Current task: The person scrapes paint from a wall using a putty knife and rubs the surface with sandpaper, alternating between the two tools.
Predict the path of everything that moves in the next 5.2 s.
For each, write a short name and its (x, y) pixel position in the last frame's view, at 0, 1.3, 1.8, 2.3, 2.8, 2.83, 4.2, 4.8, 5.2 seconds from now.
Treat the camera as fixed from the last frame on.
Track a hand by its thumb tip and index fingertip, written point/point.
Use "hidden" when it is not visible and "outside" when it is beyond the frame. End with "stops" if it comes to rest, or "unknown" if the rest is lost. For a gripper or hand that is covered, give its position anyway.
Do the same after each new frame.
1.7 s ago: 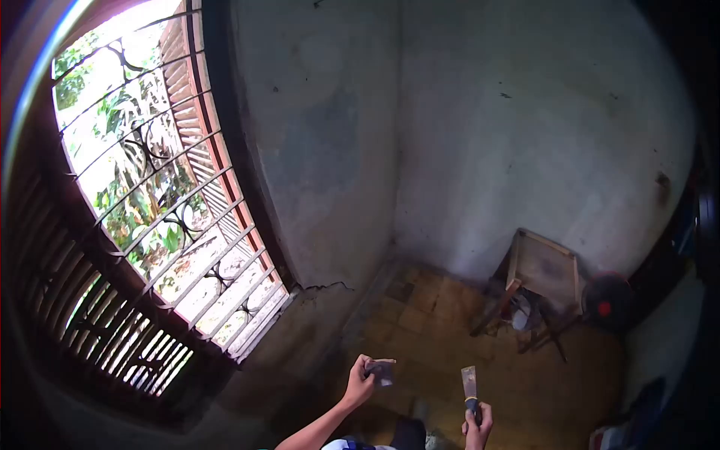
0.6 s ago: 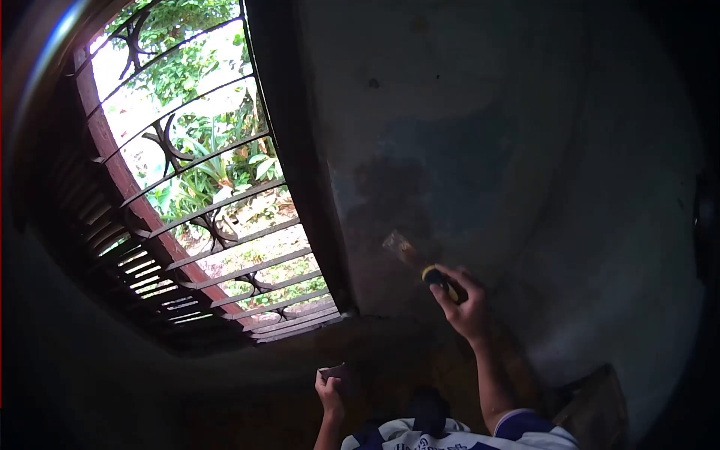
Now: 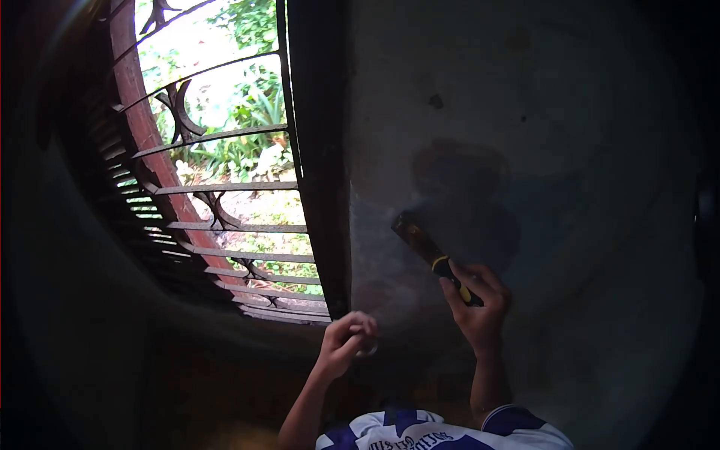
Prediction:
putty knife with black and yellow handle: (436, 261) (432, 254) (430, 253) (430, 255) (431, 251) (431, 252) (432, 251) (427, 252) (414, 248)
folded piece of sandpaper: (364, 344) (413, 273) (409, 277) (406, 282) (406, 279) (406, 279) (404, 277) (399, 276) (387, 270)
left hand: (364, 330)/(368, 329) (405, 237)/(416, 254) (400, 235)/(413, 252) (397, 234)/(413, 248) (399, 232)/(415, 248) (399, 232)/(414, 248) (393, 233)/(410, 249) (388, 234)/(404, 251) (385, 231)/(397, 249)
right hand: (448, 280)/(454, 261) (444, 275)/(449, 254) (442, 272)/(448, 252) (440, 275)/(449, 257) (444, 270)/(454, 255) (443, 271)/(453, 255) (442, 267)/(453, 252) (434, 269)/(444, 254) (425, 266)/(436, 252)

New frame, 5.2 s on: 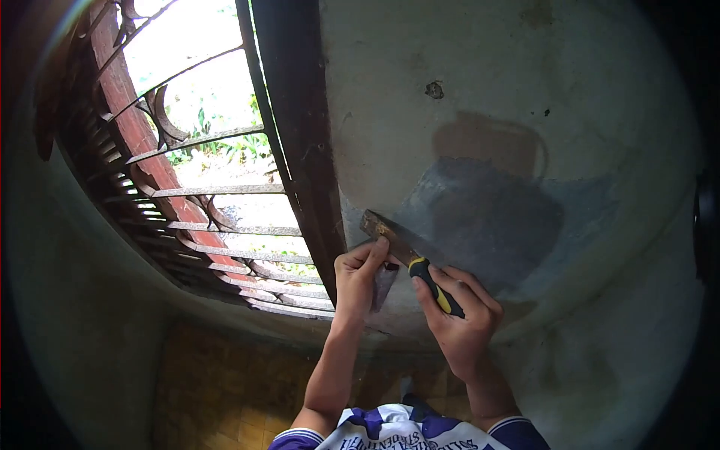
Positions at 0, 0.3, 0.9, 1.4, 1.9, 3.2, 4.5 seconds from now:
putty knife with black and yellow handle: (413, 262) (396, 257) (400, 268) (392, 271) (382, 263) (367, 268) (357, 265)
folded piece of sandpaper: (384, 283) (369, 280) (370, 280) (363, 278) (353, 270) hidden hidden
left hand: (382, 240)/(396, 260) (367, 236)/(382, 255) (371, 242)/(382, 260) (367, 241)/(376, 258) (356, 233)/(365, 251) (346, 230)/(348, 252) (337, 228)/(340, 242)
right hand: (422, 285)/(436, 270) (408, 282)/(422, 268) (406, 292)/(418, 279) (398, 293)/(412, 281) (389, 288)/(402, 277) (370, 289)/(381, 282) (354, 288)/(369, 279)

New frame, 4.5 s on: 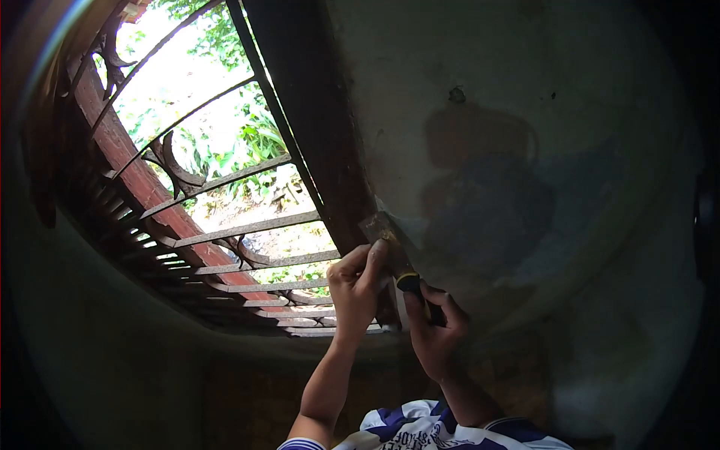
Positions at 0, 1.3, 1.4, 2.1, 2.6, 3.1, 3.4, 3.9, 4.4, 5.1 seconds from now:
putty knife with black and yellow handle: (405, 274) (398, 259) (400, 262) (396, 267) (391, 252) (388, 256) (391, 254) (380, 262) (379, 264) (379, 253)
left hand: (378, 243)/(383, 256) (379, 233)/(383, 240) (377, 232)/(383, 241) (375, 239)/(376, 232) (371, 238)/(376, 219) (374, 219)/(375, 225) (374, 217)/(375, 227) (364, 216)/(358, 239) (370, 220)/(359, 239) (367, 214)/(359, 231)
right hand: (406, 297)/(419, 285) (401, 289)/(414, 279) (402, 290)/(414, 281) (395, 289)/(407, 281) (385, 281)/(399, 277) (383, 282)/(396, 281) (387, 281)/(401, 280) (382, 284)/(390, 286) (383, 285)/(393, 287) (379, 281)/(386, 284)

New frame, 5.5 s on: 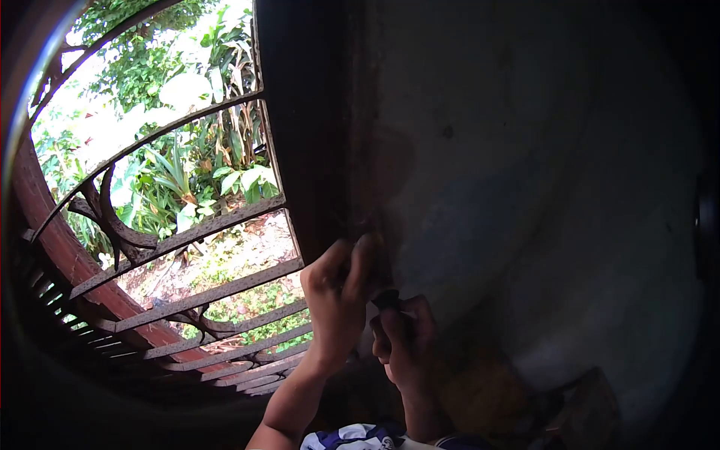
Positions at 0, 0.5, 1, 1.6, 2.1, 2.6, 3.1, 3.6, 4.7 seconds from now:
putty knife with black and yellow handle: (384, 288) (385, 290) (389, 294) (391, 295) (391, 287) (393, 284) (392, 294) (401, 283) (370, 368)
left hand: (369, 245)/(360, 274) (365, 251)/(357, 282) (370, 257)/(363, 286) (377, 254)/(373, 276) (374, 250)/(376, 268) (374, 243)/(382, 270) (373, 243)/(382, 267) (382, 238)/(390, 259) (357, 350)/(360, 365)
right hand: (384, 313)/(390, 315) (386, 311)/(392, 310) (392, 314)/(398, 314) (391, 312)/(399, 315) (394, 311)/(398, 312) (395, 311)/(398, 311) (393, 313)/(396, 311) (402, 303)/(407, 307) (372, 389)/(380, 372)

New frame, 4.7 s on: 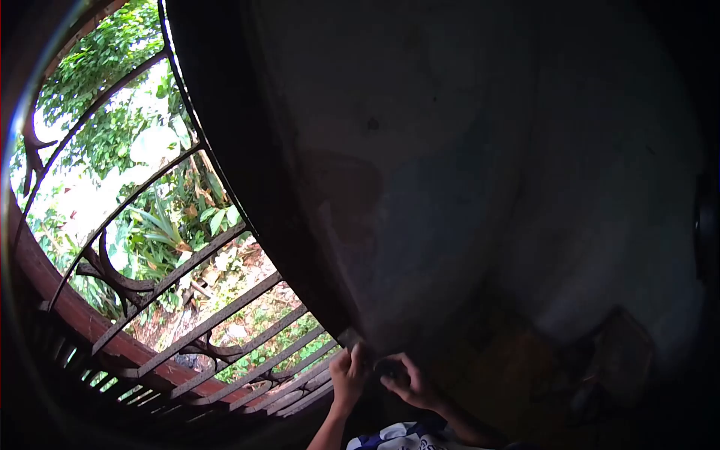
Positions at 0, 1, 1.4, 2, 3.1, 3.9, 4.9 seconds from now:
putty knife with black and yellow handle: (376, 361) (352, 288) (350, 273) (344, 255) (343, 260) (343, 248) (341, 244)
left hand: (359, 346)/(366, 360) (321, 401)/(324, 413) (329, 397)/(332, 408) (343, 387)/(347, 398) (334, 392)/(339, 404) stops
right hand: (382, 380)/(388, 363) (336, 302)/(338, 261) (336, 294)/(332, 254) (328, 284)/(325, 241) (326, 272)/(324, 224) (323, 271)/(322, 220) (320, 267)/(322, 215)

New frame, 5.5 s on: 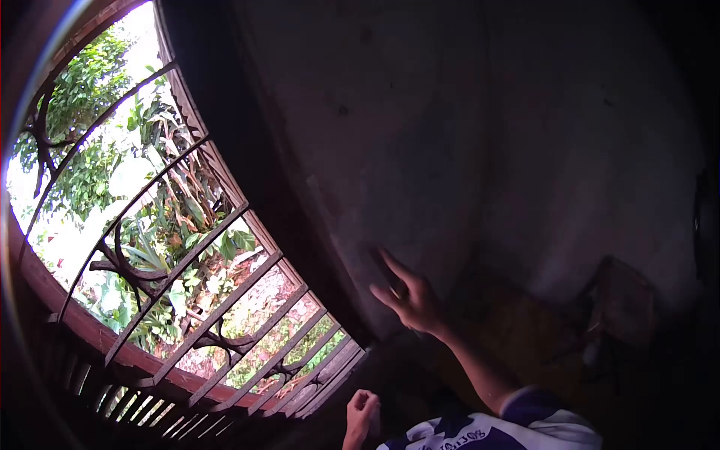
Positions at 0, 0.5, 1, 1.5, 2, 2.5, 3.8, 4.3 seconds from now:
putty knife with black and yellow handle: (393, 281) (487, 377) (507, 378) (478, 377) (417, 268) (382, 234) (381, 206) (384, 179)
folded piece of sandpaper: hidden (397, 427) (449, 443) (418, 449) (386, 433) (382, 411) stops
left hand: (377, 399)/(373, 398) (412, 422)/(400, 419) (454, 434)/(442, 439) (413, 443)/(403, 444) (378, 426)/(367, 427) (372, 405)/(361, 407) stops
right hand: (379, 292)/(382, 253) (482, 372)/(482, 372) (503, 375)/(496, 374) (466, 375)/(457, 365) (419, 280)/(413, 253) (386, 250)/(378, 220) (381, 225)/(378, 192) (384, 195)/(384, 161)

